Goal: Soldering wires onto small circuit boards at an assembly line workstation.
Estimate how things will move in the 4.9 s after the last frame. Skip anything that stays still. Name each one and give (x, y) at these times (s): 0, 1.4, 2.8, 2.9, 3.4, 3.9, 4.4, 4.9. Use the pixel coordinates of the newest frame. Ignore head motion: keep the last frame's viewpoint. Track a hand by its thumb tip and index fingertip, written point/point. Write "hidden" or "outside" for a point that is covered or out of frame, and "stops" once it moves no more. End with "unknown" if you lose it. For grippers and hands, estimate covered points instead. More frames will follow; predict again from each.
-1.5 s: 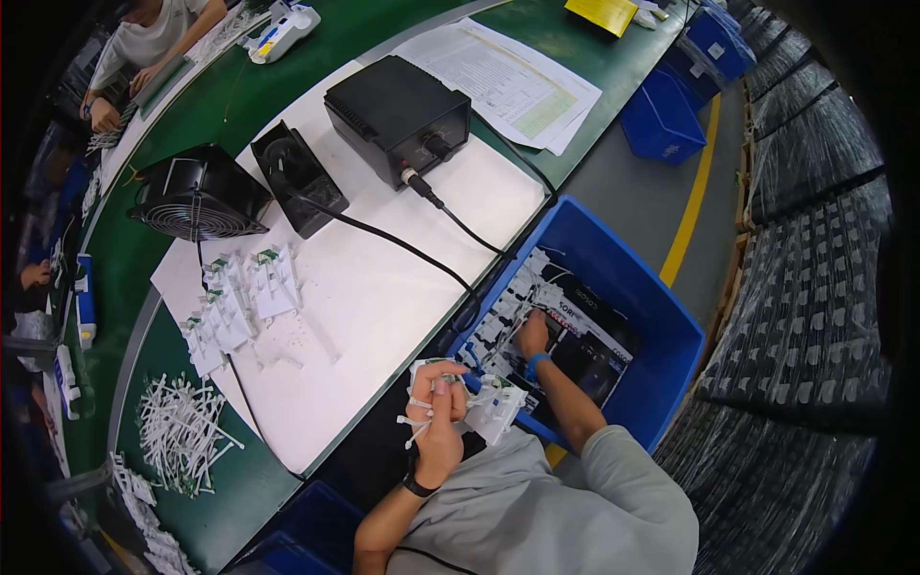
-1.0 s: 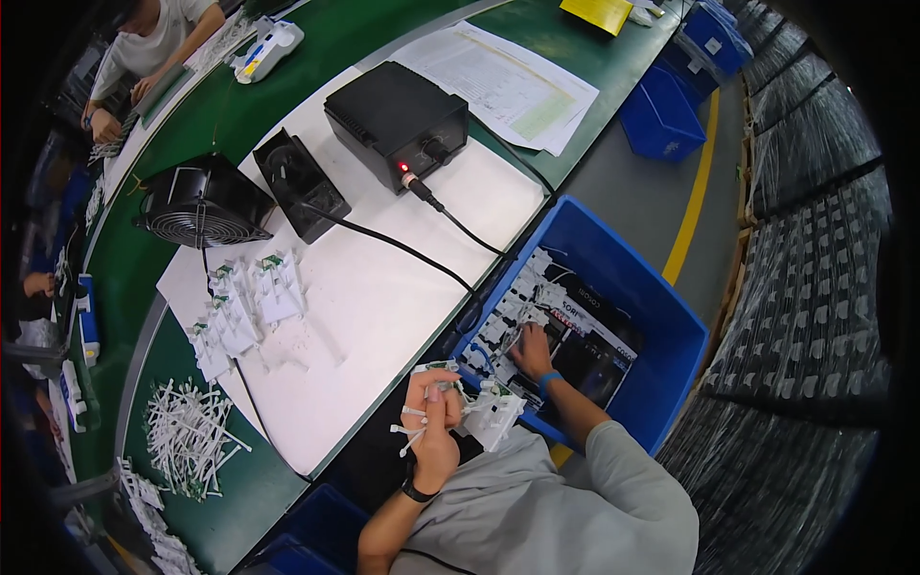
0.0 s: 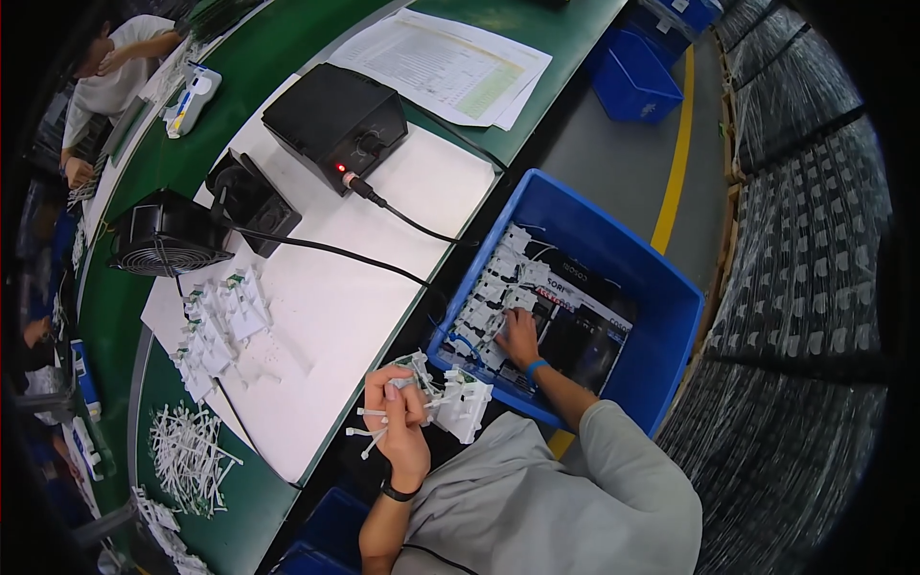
bunch of white plastic parts with wired circuit boards: (456, 402) (453, 401) (467, 395) (466, 394) (470, 395) (503, 346) (524, 363) (512, 361)
left hand: (389, 381)/(405, 373) (384, 381)/(401, 373) (416, 379)/(437, 373) (413, 380)/(433, 373) (422, 379)/(444, 372) (548, 319)/(561, 308) (587, 339)/(582, 326) (560, 340)/(558, 337)
right hand: (498, 334)/(507, 313) (491, 353)/(494, 340) (530, 290)/(548, 280) (523, 306)/(538, 292) (518, 310)/(535, 293) (616, 336)/(623, 311) (574, 339)/(577, 343) (582, 285)/(582, 287)

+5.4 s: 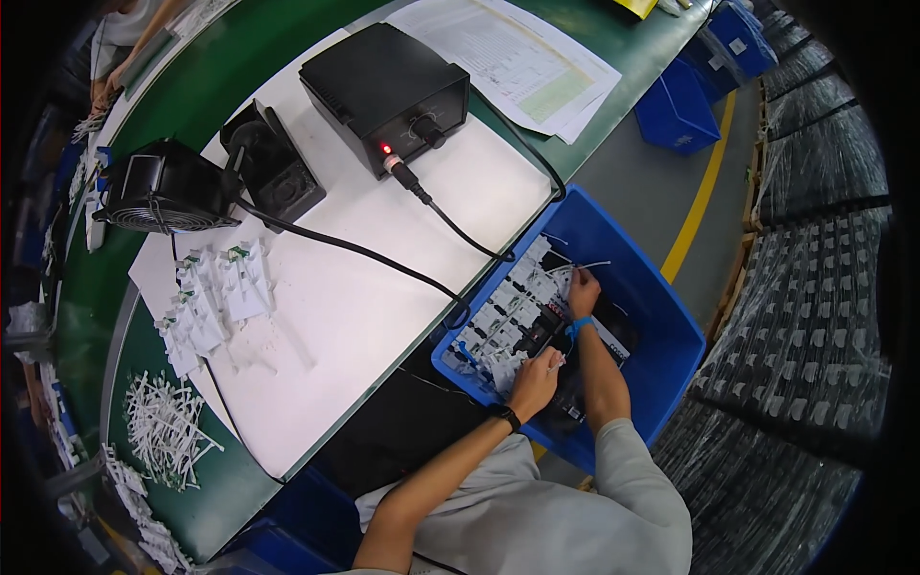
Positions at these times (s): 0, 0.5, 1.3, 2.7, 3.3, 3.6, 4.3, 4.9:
bunch of white plastic parts with wired circuit boards: (505, 372) (501, 369) (495, 368) (499, 365) (498, 363) (501, 365) (552, 365) (567, 368)
left hand: (556, 356)/(558, 357) (550, 350)/(553, 352) (543, 344)/(547, 345) (545, 342)/(548, 344) (545, 341)/(549, 344) (548, 341)/(552, 344) (610, 372)/(617, 362) (621, 383)/(621, 360)
right hand: (576, 269)/(579, 269) (565, 290)/(569, 274) (569, 281)/(576, 274) (554, 269)/(563, 254) (564, 266)/(577, 256) (580, 298)/(590, 284) (582, 373)/(599, 351) (575, 370)/(577, 363)

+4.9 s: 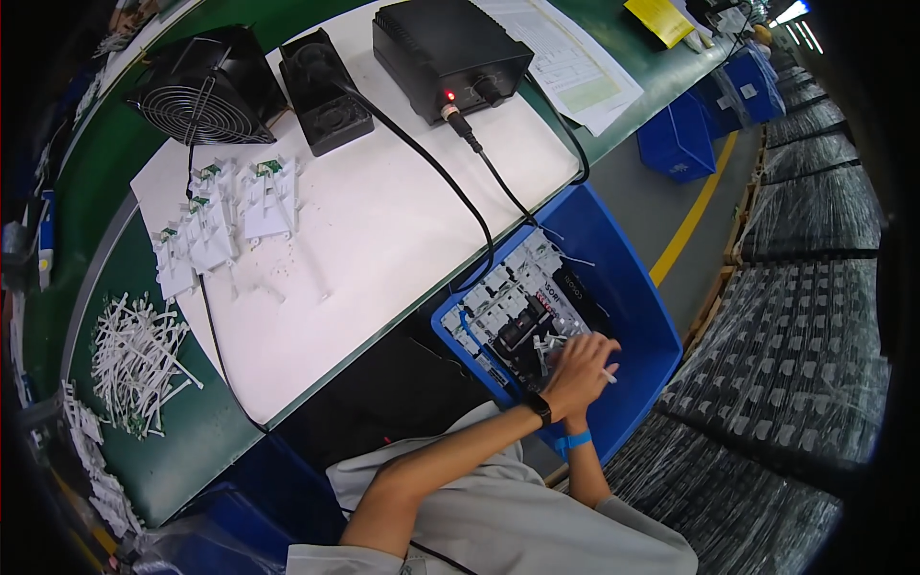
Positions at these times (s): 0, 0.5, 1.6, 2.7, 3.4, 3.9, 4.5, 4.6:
bunch of white plastic parts with wired circuit boards: (553, 352) (512, 351) (532, 329) (516, 343) (573, 332) (528, 320) (511, 342) (510, 343)
left hand: (608, 367)/(611, 345) (525, 397)/(513, 382) (522, 394)/(515, 375) stops
right hand: (558, 358)/(560, 351) (517, 346)/(516, 349) (525, 345)/(548, 319) (538, 353)/(555, 323) (574, 353)/(585, 324) (534, 337)/(540, 311) (532, 345)/(544, 338) (518, 350)/(533, 341)

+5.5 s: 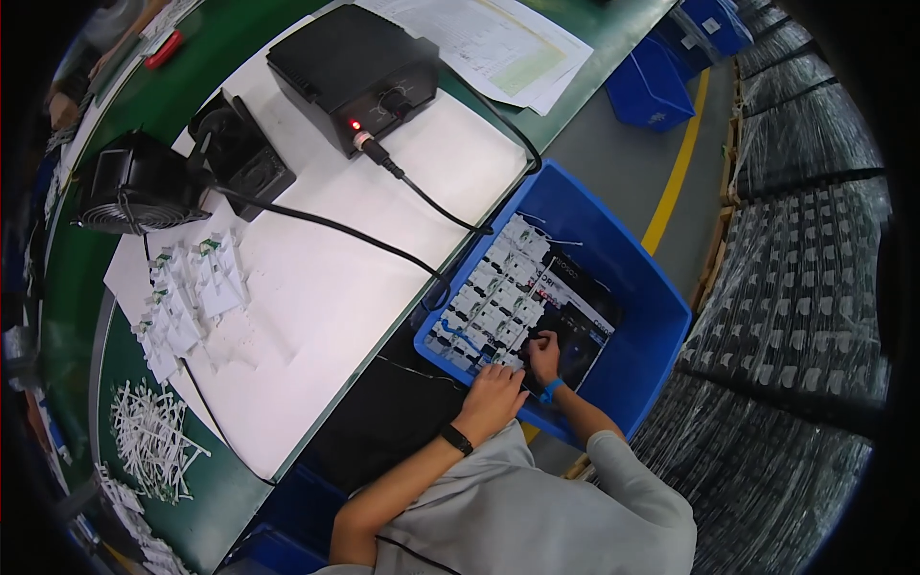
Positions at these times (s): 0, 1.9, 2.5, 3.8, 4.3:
left hand: (526, 394)/(519, 377) (495, 408)/(492, 382) (495, 407)/(490, 382) (507, 398)/(501, 376) (474, 485)/(475, 449)
right hand: (527, 339)/(537, 333) (488, 359)/(511, 366) (512, 339)/(523, 349) (531, 304)/(550, 311) (545, 298)/(556, 290)

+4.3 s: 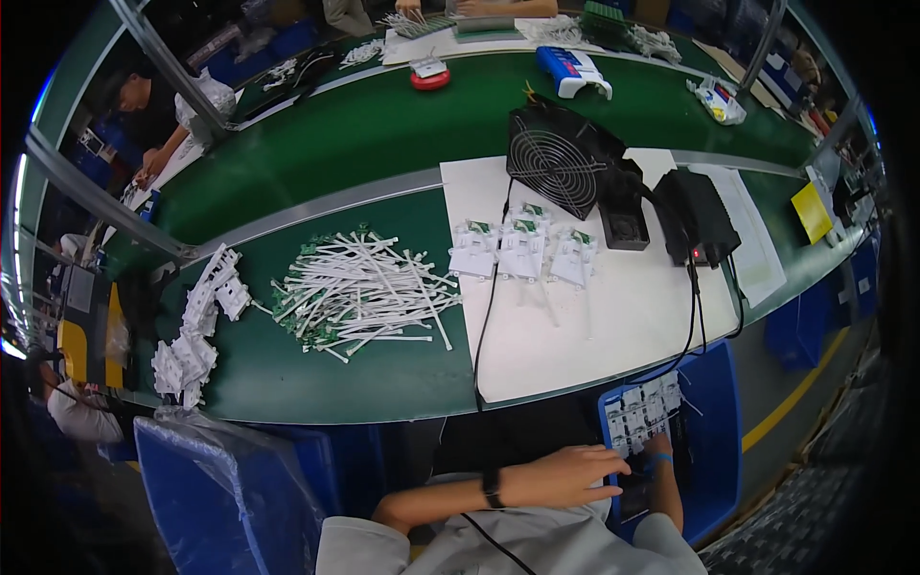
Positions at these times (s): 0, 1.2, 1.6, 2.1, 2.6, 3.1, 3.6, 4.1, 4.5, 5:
white plastic parts with green circuit boards: (574, 257) (561, 255) (616, 274) (698, 441) (664, 476) (672, 462) (666, 481) (664, 434) (667, 419) (660, 422)
white plastic part with wired circuit board: (520, 256) (531, 258) (591, 287) (678, 459) (639, 493) (650, 484) (662, 474) stops
left hand: (614, 494)/(623, 472) (499, 259)/(488, 237) (499, 261)/(488, 241) (492, 269)/(479, 240) (493, 270)/(481, 239) (490, 269)/(479, 238) (491, 269)/(482, 240) (489, 270)/(483, 243) stops
right hand: (642, 442)/(651, 441) (553, 287)/(558, 286) (621, 281)/(629, 274) (728, 450)/(733, 448) (671, 484)/(672, 485) (676, 475)/(676, 472) (680, 478)/(679, 477) (674, 435)/(673, 432) (694, 411)/(685, 411) (675, 430)/(662, 429)

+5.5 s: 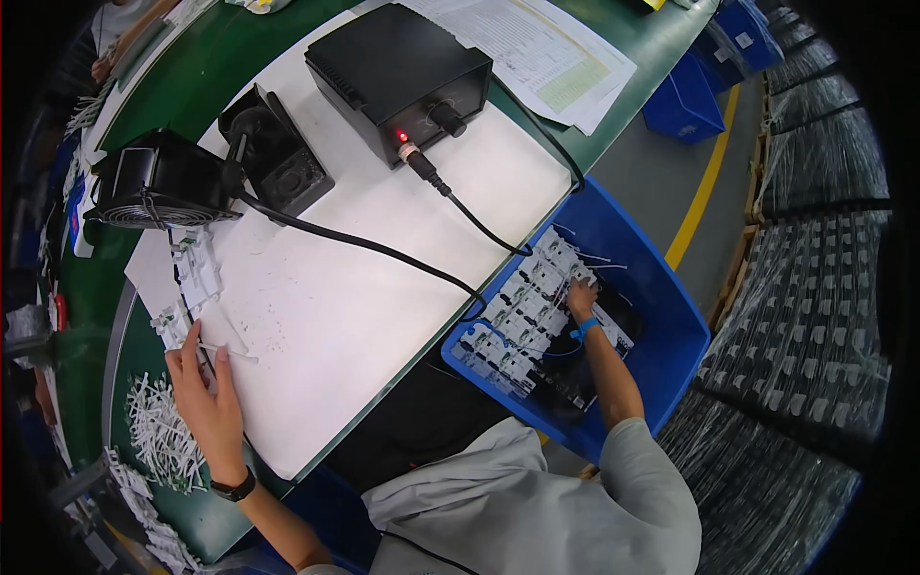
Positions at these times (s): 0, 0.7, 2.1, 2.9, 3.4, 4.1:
white plastic part with wired circuit board: (609, 331) (606, 343) (581, 304) (570, 292) (562, 293) (564, 287)
right hand: (568, 276)/(585, 277) (615, 349)/(646, 344) (577, 303)/(588, 298) (564, 292)/(572, 283) (564, 300)/(570, 279) (550, 314)/(559, 293)

